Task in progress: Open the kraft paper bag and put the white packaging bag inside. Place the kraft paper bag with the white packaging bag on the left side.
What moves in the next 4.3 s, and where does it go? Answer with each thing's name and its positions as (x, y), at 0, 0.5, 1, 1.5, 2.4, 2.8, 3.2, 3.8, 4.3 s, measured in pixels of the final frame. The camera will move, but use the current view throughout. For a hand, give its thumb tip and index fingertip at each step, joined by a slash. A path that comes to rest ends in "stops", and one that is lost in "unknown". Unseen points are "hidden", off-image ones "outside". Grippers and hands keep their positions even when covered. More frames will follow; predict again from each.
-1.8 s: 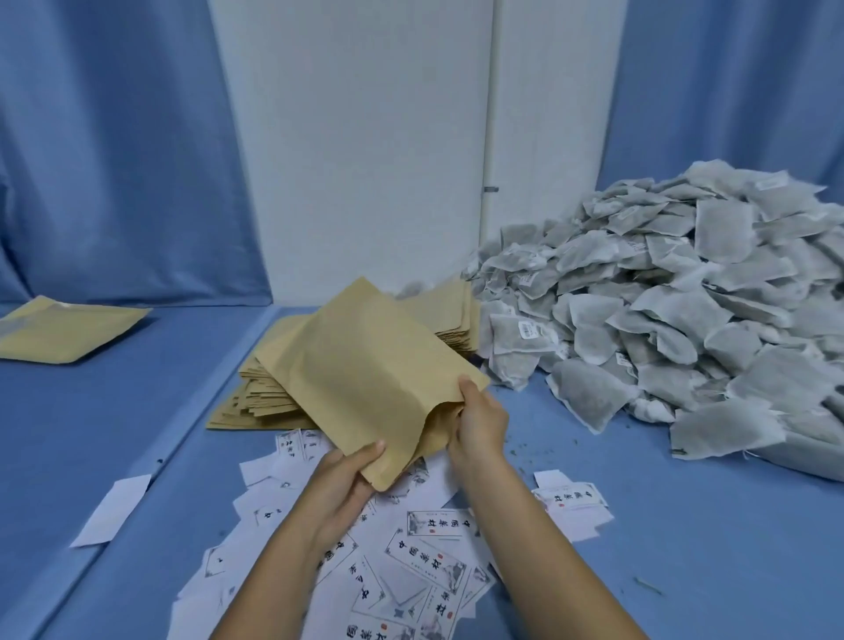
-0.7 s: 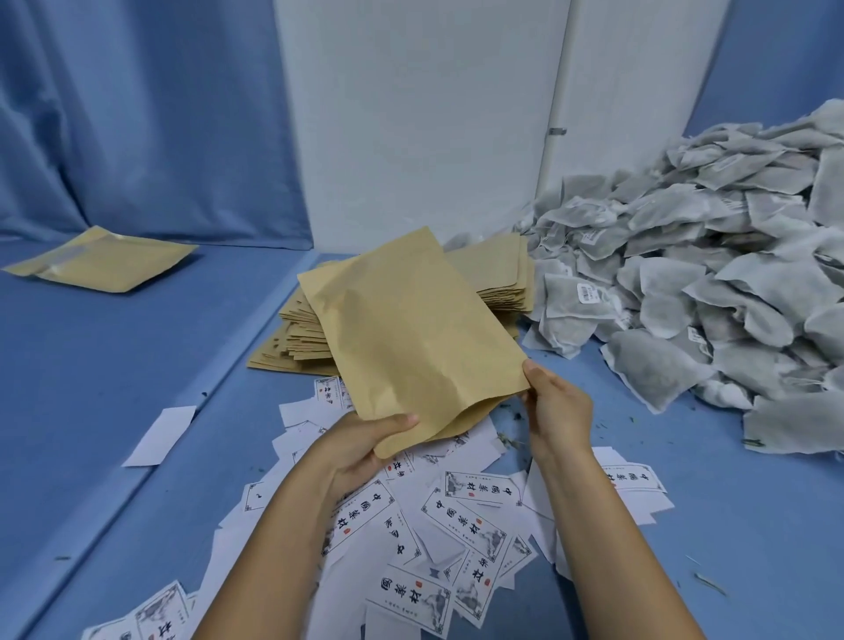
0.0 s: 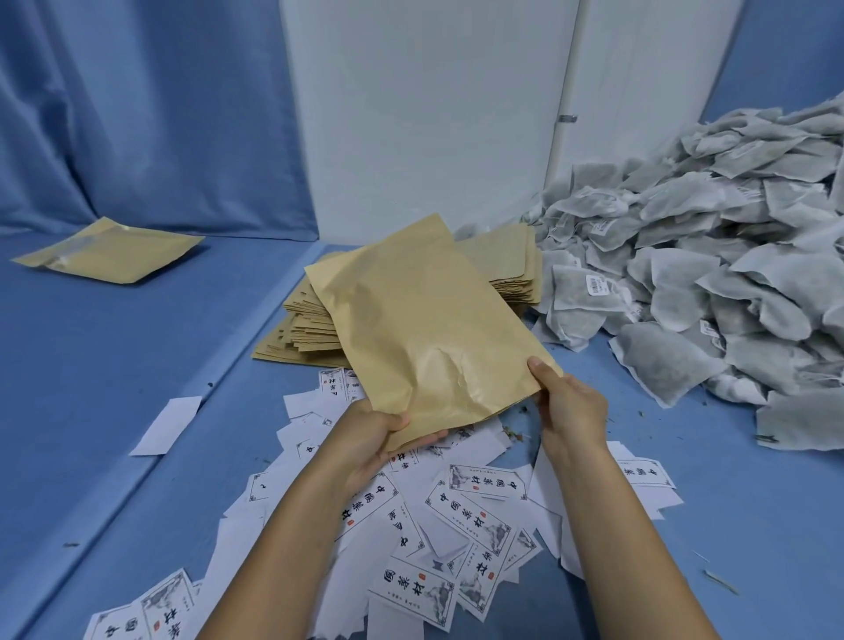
kraft paper bag: (427, 333) (424, 334) (419, 335) (414, 337) (403, 338) (399, 341) (403, 337) (410, 337) (422, 327)
left hand: (411, 419)/(423, 404) (414, 413)/(431, 396) (412, 408)/(424, 388) (413, 409)/(422, 388) (429, 417)/(426, 404) (428, 420)/(422, 413) (423, 416)/(421, 407) (394, 413)/(404, 399) (390, 396)/(386, 397)
right hand: (526, 361)/(537, 377) (514, 356)/(513, 367) (488, 366)/(495, 391) (475, 372)/(493, 403) (446, 392)/(448, 404) (434, 406)/(439, 412) (428, 409)/(430, 407) (467, 371)/(464, 375) (505, 356)/(499, 356)

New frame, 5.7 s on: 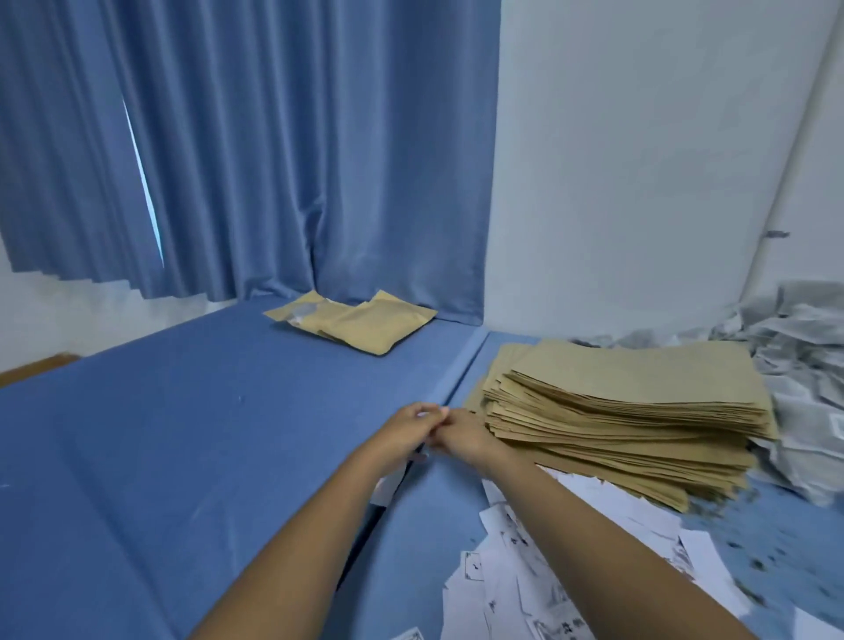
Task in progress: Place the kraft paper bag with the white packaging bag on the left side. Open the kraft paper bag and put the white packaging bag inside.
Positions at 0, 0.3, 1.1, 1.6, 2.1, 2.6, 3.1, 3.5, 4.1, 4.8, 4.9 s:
kraft paper bag: (640, 373) (647, 374) (593, 478) (594, 572) (604, 575) (605, 575) (602, 585) (599, 583) (597, 585) (584, 548) (582, 540)
left hand: (444, 410)/(446, 416) (530, 392)/(529, 376) (693, 577)/(711, 566) outside/(819, 631) outside/(826, 636) outside (831, 605)/(835, 630) outside (808, 588)/outside outside outside
right hand: (435, 439)/(418, 437) (546, 401)/(557, 370) (783, 510)/(813, 508) (829, 565)/(802, 579) (823, 579)/(804, 595) (819, 603)/(812, 609) outside outside/(838, 611) (841, 634)/outside unknown

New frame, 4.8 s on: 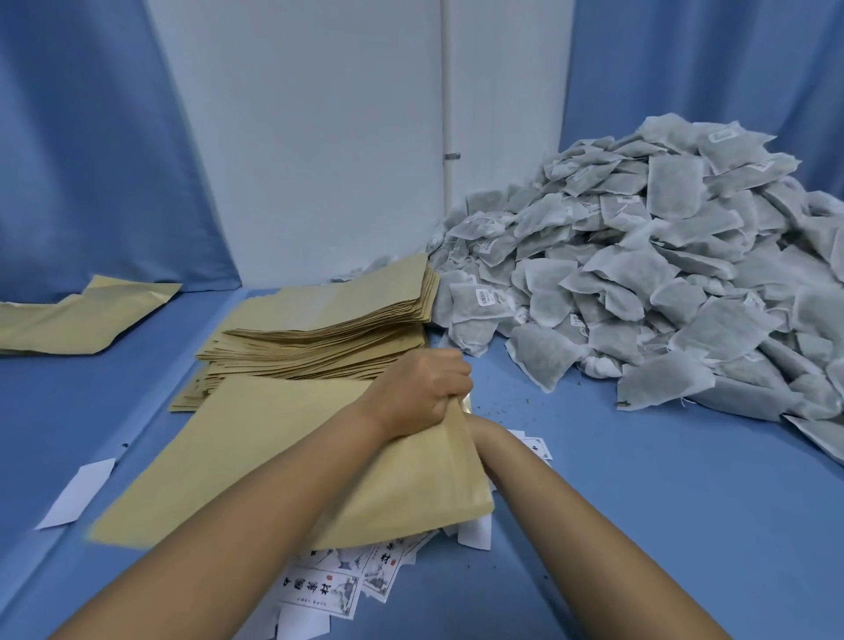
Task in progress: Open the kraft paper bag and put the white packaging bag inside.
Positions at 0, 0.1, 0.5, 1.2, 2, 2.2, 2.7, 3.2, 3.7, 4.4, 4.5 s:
kraft paper bag: (303, 462) (300, 457) (345, 460) (393, 428) (383, 422) (376, 426) (386, 426) (386, 428) (368, 406) (360, 419) (358, 418)
white sachets: (543, 354) (543, 354) (543, 354) (538, 347) (547, 346) (524, 336) hidden hidden hidden hidden hidden
white sachets with barcode label: (477, 302) (477, 302) (477, 302) (477, 302) (477, 302) (477, 302) (477, 302) (477, 302) (477, 302) (484, 329) (505, 325)
left hand: (439, 377)/(439, 400) (435, 375)/(435, 395) (433, 389)/(426, 408) (491, 341)/(463, 364) (477, 330)/(455, 356) (472, 334)/(449, 360) (483, 329)/(459, 359) (492, 336)/(463, 362) (443, 313)/(416, 336) (449, 336)/(423, 358) (445, 332)/(418, 354)

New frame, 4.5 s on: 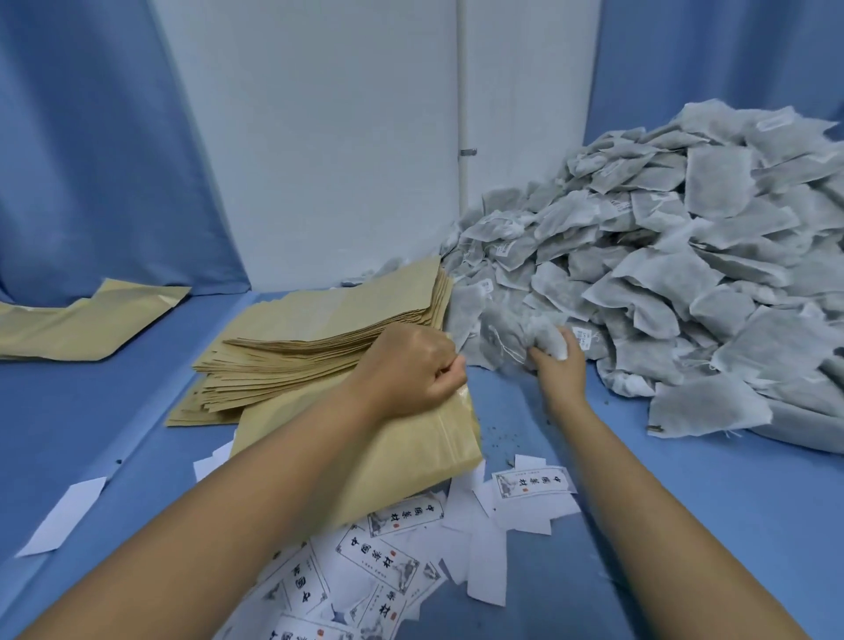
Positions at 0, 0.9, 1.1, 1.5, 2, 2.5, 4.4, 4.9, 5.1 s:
kraft paper bag: (356, 449) (312, 477) (328, 491) (274, 493) (282, 490) (286, 487) (295, 493) (288, 480) (294, 486)
white sachets with barcode label: (525, 337) (431, 426) hidden hidden hidden hidden hidden hidden hidden
left hand: (457, 351)/(426, 375) (406, 344)/(386, 381) (427, 358)/(398, 391) (367, 377)/(338, 399) (366, 371)/(331, 398) (370, 376)/(336, 400) (410, 380)/(382, 406) (389, 362)/(365, 389) (404, 373)/(376, 400)
right hand: (530, 355)/(534, 335) (413, 446)/(388, 406) (364, 474)/(397, 469) (378, 398)/(363, 411) (406, 528)/(414, 500) (409, 521)/(426, 495) unknown

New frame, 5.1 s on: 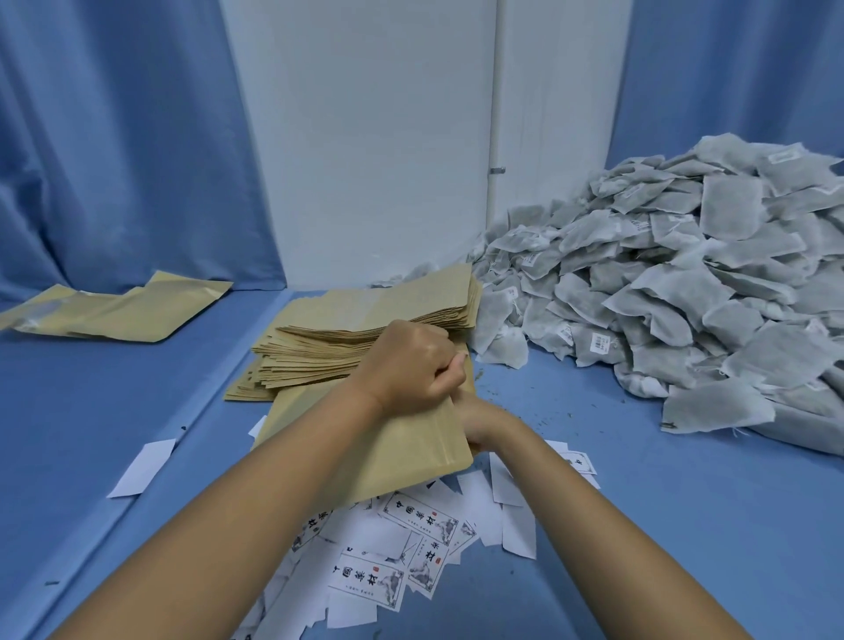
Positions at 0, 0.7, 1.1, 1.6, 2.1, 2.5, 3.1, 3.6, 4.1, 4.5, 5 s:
kraft paper bag: (365, 438) (330, 448) (321, 466) (346, 258) (399, 323) (393, 333) stops
left hand: (460, 350)/(432, 374) (452, 366)/(429, 387) (446, 393)/(430, 406) (368, 349)/(319, 353) (371, 377)/(381, 384) (379, 404)/(378, 402) (373, 410)/(372, 403) (372, 410)/(372, 404) (375, 409)/(375, 403) stops
right hand: (406, 412)/(402, 413) (440, 344)/(439, 371) (417, 390)/(414, 390) (423, 267)/(415, 255) (469, 354)/(459, 348) (453, 367)/(457, 365) (464, 370)/(467, 368) (450, 372)/(454, 380) (430, 374)/(434, 397) (417, 387)/(427, 403) (426, 381)/(425, 390)

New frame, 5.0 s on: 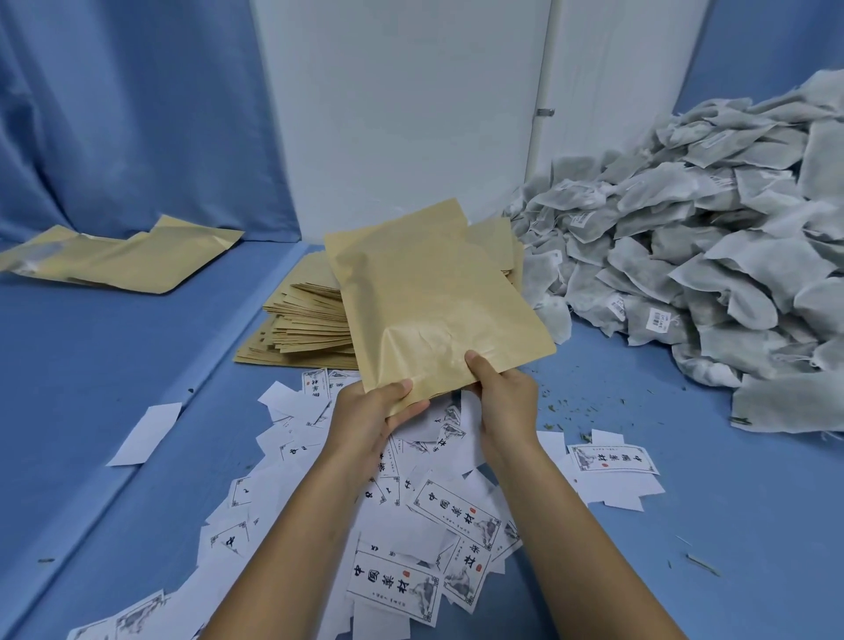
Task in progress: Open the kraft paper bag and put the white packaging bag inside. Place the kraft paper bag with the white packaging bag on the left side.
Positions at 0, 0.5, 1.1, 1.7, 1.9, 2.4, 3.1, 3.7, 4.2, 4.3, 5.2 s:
kraft paper bag: (430, 302) (426, 308) (425, 307) (418, 308) (419, 309) (423, 312) (430, 314) (434, 308) (428, 296) (413, 285) (34, 185)
left hand: (411, 383)/(409, 377) (409, 381)/(405, 381) (406, 386)/(413, 400) (414, 387)/(420, 402) (419, 388)/(418, 407) (414, 393)/(410, 413) (408, 397)/(404, 411) (391, 385)/(393, 395) (368, 373)/(373, 365) (341, 344)/(350, 329) (17, 285)/outside
right hand: (465, 356)/(465, 368) (439, 372)/(444, 387) (423, 383)/(426, 389) (425, 380)/(433, 389) (425, 384)/(436, 394) (453, 367)/(465, 379) (493, 350)/(498, 352) (521, 337)/(522, 348) (515, 348)/(496, 339) (497, 331)/(481, 318) (96, 297)/(127, 276)

